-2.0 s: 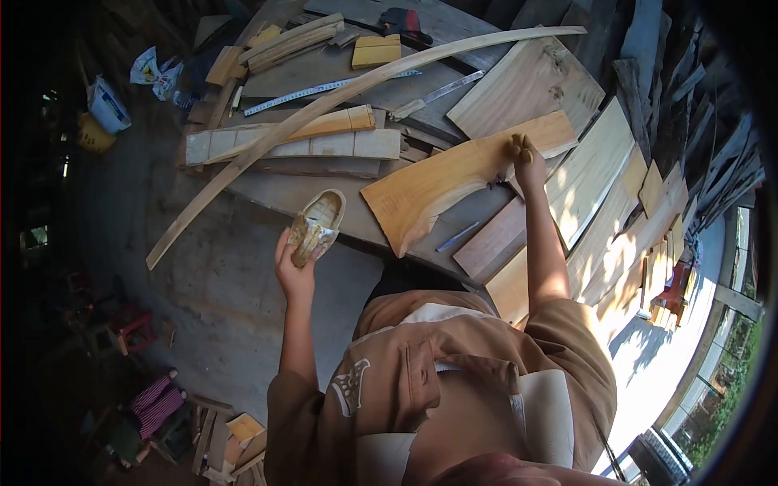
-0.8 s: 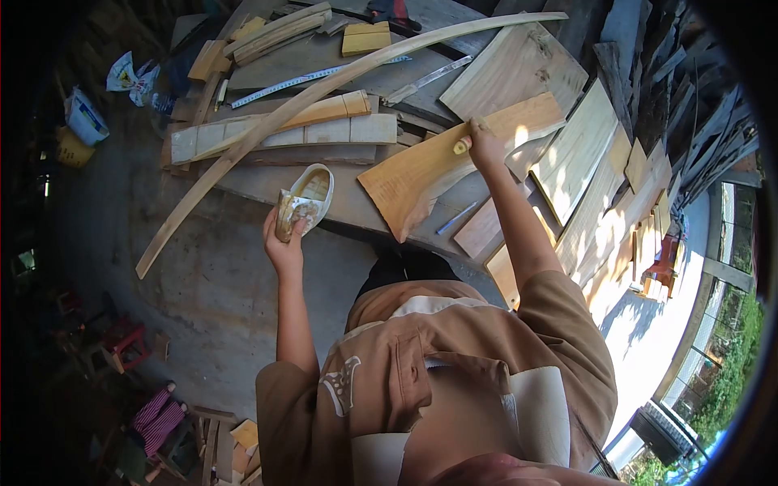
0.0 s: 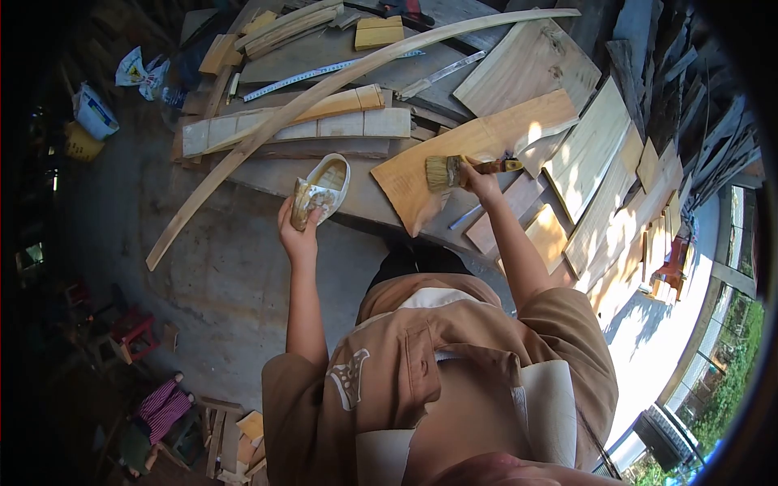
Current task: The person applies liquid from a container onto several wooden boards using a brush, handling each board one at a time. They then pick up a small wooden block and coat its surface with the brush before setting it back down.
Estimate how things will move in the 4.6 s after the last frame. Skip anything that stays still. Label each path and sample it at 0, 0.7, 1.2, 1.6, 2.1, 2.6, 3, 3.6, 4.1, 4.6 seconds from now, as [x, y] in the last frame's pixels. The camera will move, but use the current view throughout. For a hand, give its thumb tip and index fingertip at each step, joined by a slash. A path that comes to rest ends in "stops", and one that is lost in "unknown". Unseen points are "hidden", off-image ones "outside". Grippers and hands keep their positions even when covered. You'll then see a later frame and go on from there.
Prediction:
white stained plastic jug: [321, 192] [323, 192] [324, 191] [330, 192] [436, 274] [476, 291] [497, 269] [464, 195] [450, 195] [446, 193]
yellow-handled paintbrush: [467, 170] [390, 231] [493, 156] [412, 251] [542, 288] [512, 303] [506, 288] [558, 212] [493, 249] [553, 201]
left hand: [317, 210]/[301, 199] [319, 209]/[302, 199] [318, 210]/[301, 199] [323, 209]/[306, 197] [422, 292]/[413, 288] [461, 306]/[458, 297] [483, 282]/[482, 269] [459, 208]/[441, 196] [443, 206]/[423, 206] [440, 204]/[419, 204]
right hand: [461, 164]/[461, 158] [390, 229]/[385, 212] [490, 157]/[491, 146] [410, 255]/[403, 237] [541, 283]/[538, 265] [507, 309]/[504, 290] [502, 285]/[495, 268] [560, 213]/[560, 196] [496, 258]/[491, 243] [550, 198]/[550, 188]

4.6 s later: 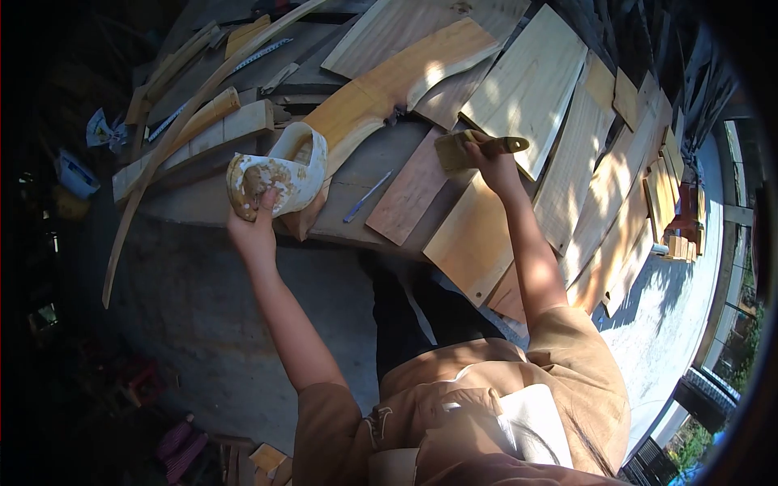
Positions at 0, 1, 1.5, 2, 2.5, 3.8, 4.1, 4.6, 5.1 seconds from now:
yellow-handled paintbrush: [477, 149] [497, 175] [498, 177] [502, 173] [395, 241] [390, 237] [434, 186] [406, 228] [436, 187]
small reddish-brown wooden board: [411, 188] [411, 188] [421, 184] [412, 203] [418, 190] [415, 192] [399, 212] [407, 202] [401, 212]
left hand: [271, 190]/[257, 197] [423, 238]/[390, 197] [407, 240]/[386, 193] [387, 267]/[365, 228] [389, 265]/[349, 233] [389, 268]/[343, 233] [390, 268]/[347, 231] stops
right hand: [468, 146]/[467, 134] [486, 172]/[493, 150] [487, 174]/[493, 152] [493, 173]/[499, 152] [399, 251]/[380, 224] [388, 252]/[379, 233] [427, 188]/[422, 176] [406, 238]/[398, 207] [429, 186]/[426, 176]

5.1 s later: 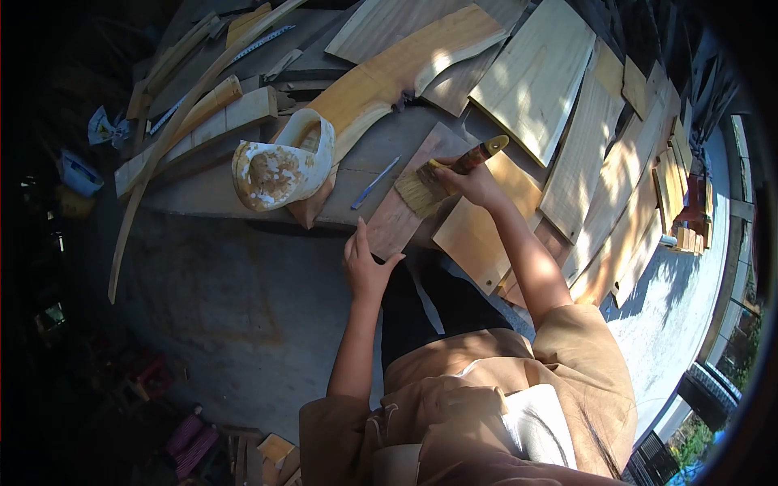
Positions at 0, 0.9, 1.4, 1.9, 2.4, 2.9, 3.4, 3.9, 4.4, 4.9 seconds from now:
yellow-handled paintbrush: [446, 173] [436, 220] [458, 191] [385, 260] [459, 153] [384, 262] [467, 137] [382, 250] [528, 138] [533, 165]
small reddish-brown wooden board: [410, 198] [412, 189] [416, 187] [419, 182] [416, 191] [420, 182] [417, 189] [428, 176] [422, 184] [420, 184]
left hand: [401, 257]/[360, 220] [389, 252]/[337, 232] [375, 245]/[379, 238] [383, 246]/[393, 237] [378, 245]/[385, 240] [383, 247]/[392, 235] [377, 244]/[384, 237] [383, 242]/[387, 224] [365, 241]/[381, 238] [390, 240]/[373, 235]
right hand: [439, 171]/[436, 161] [427, 230]/[414, 205] [447, 190]/[441, 168] [382, 269]/[370, 249] [450, 157]/[450, 135] [388, 273]/[370, 251] [463, 136]/[463, 119] [385, 259]/[370, 234] [518, 129]/[521, 120] [522, 161]/[525, 143]

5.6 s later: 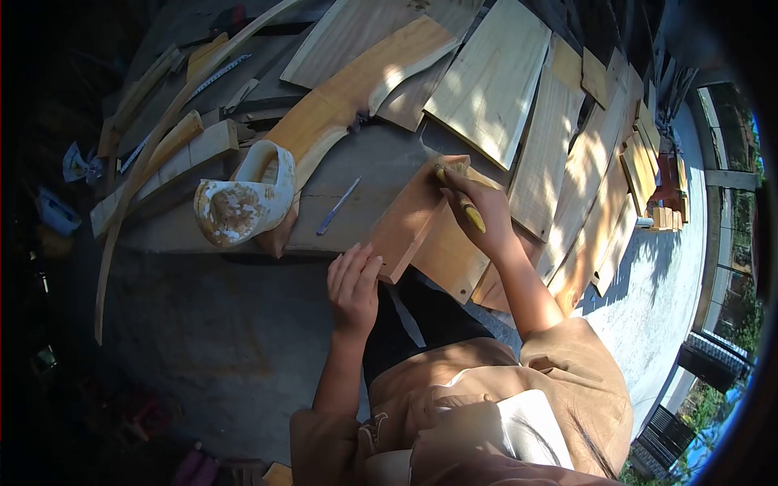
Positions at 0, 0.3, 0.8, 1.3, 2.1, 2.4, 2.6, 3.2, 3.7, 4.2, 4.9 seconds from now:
yellow-handled paintbrush: [459, 197] [466, 237] [463, 192] [452, 202] [469, 170] [489, 146] [436, 229] [446, 209] [501, 165] [486, 173] [353, 103]
small reddish-brown wooden board: [411, 219] [416, 210] [400, 225] [404, 223] [392, 229] [405, 210] [396, 219] [397, 218] [395, 220] [391, 216] [382, 215]
left hand: [373, 269]/[375, 256] [370, 270]/[370, 257] [365, 269]/[366, 256] [369, 269]/[372, 258] [359, 266]/[358, 253] [358, 267]/[359, 255] [354, 266]/[355, 253] [360, 269]/[358, 257] [348, 266]/[348, 250] [335, 252]/[336, 237] [337, 270]/[326, 274]
right hand: [450, 193]/[449, 172] [443, 242]/[437, 212] [463, 185]/[457, 173] [449, 204]/[434, 178] [469, 158]/[460, 157] [478, 143]/[479, 126] [435, 230]/[421, 195] [444, 199]/[435, 190] [490, 162]/[492, 148] [477, 173]/[481, 154] [331, 109]/[339, 82]

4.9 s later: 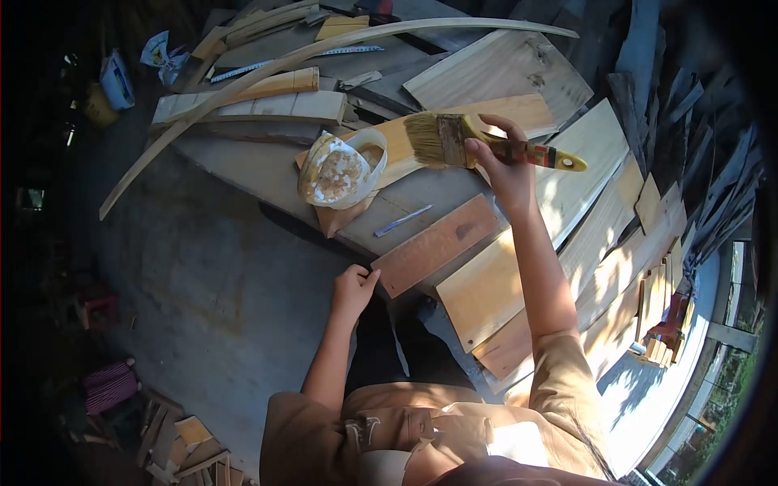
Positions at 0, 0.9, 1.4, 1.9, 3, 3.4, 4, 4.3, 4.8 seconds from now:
yellow-handled paintbrush: [486, 146] [367, 121] [525, 206] [471, 240] [497, 222] [429, 270] [524, 208] [453, 243] [450, 246]
left hand: [377, 274]/[364, 273] [306, 181]/[303, 168] [309, 216]/[287, 203] [388, 276]/[385, 281] stops
right hand: [470, 142]/[481, 123] [359, 154]/[358, 137] [514, 209]/[518, 188] [466, 242]/[471, 217] [500, 217]/[496, 192] [426, 280]/[424, 254] [515, 204]/[519, 192] [450, 249]/[446, 223] [447, 242]/[444, 233]

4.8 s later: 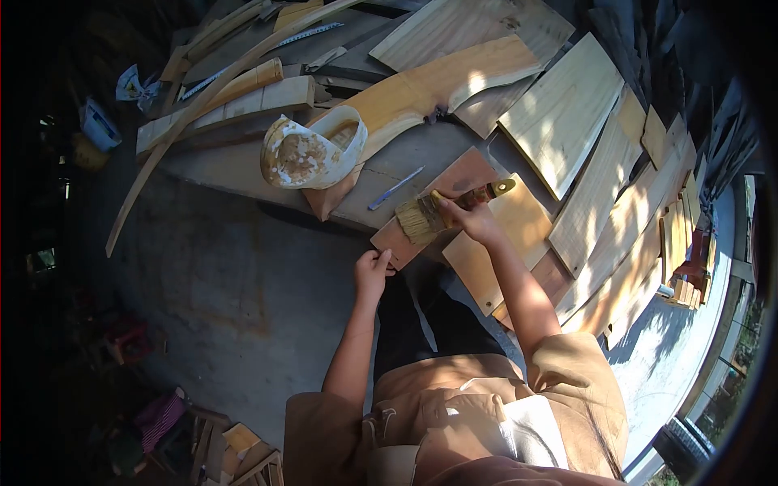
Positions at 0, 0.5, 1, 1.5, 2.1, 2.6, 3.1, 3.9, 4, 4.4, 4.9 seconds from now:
yellow-handled paintbrush: [447, 207] [463, 193] [406, 256] [487, 182] [414, 240] [476, 186] [442, 251] [549, 293] [549, 284] [546, 211] [550, 217]
small reddish-brown wooden board: [435, 207] [422, 218] [434, 206] [432, 206] [443, 198] [427, 213] [439, 200] [447, 204] [442, 202] [432, 109] [449, 27]
left hand: [387, 250]/[388, 254] [388, 249]/[389, 253] [339, 258]/[374, 247] [343, 254]/[385, 250] [377, 256]/[389, 251] [381, 255]/[387, 252] [373, 257]/[385, 253] [412, 252]/[416, 259] [404, 243]/[410, 249] [403, 165]/[419, 170] [448, 26]/[448, 34]
right hand: [442, 203]/[438, 194] [464, 196]/[454, 168] [393, 258]/[388, 241] [485, 182]/[483, 154] [403, 239]/[400, 224] [477, 189]/[471, 161] [431, 250]/[429, 231] [541, 294]/[542, 274] [539, 282]/[541, 261] [537, 205]/[540, 190] [537, 209]/[546, 193]

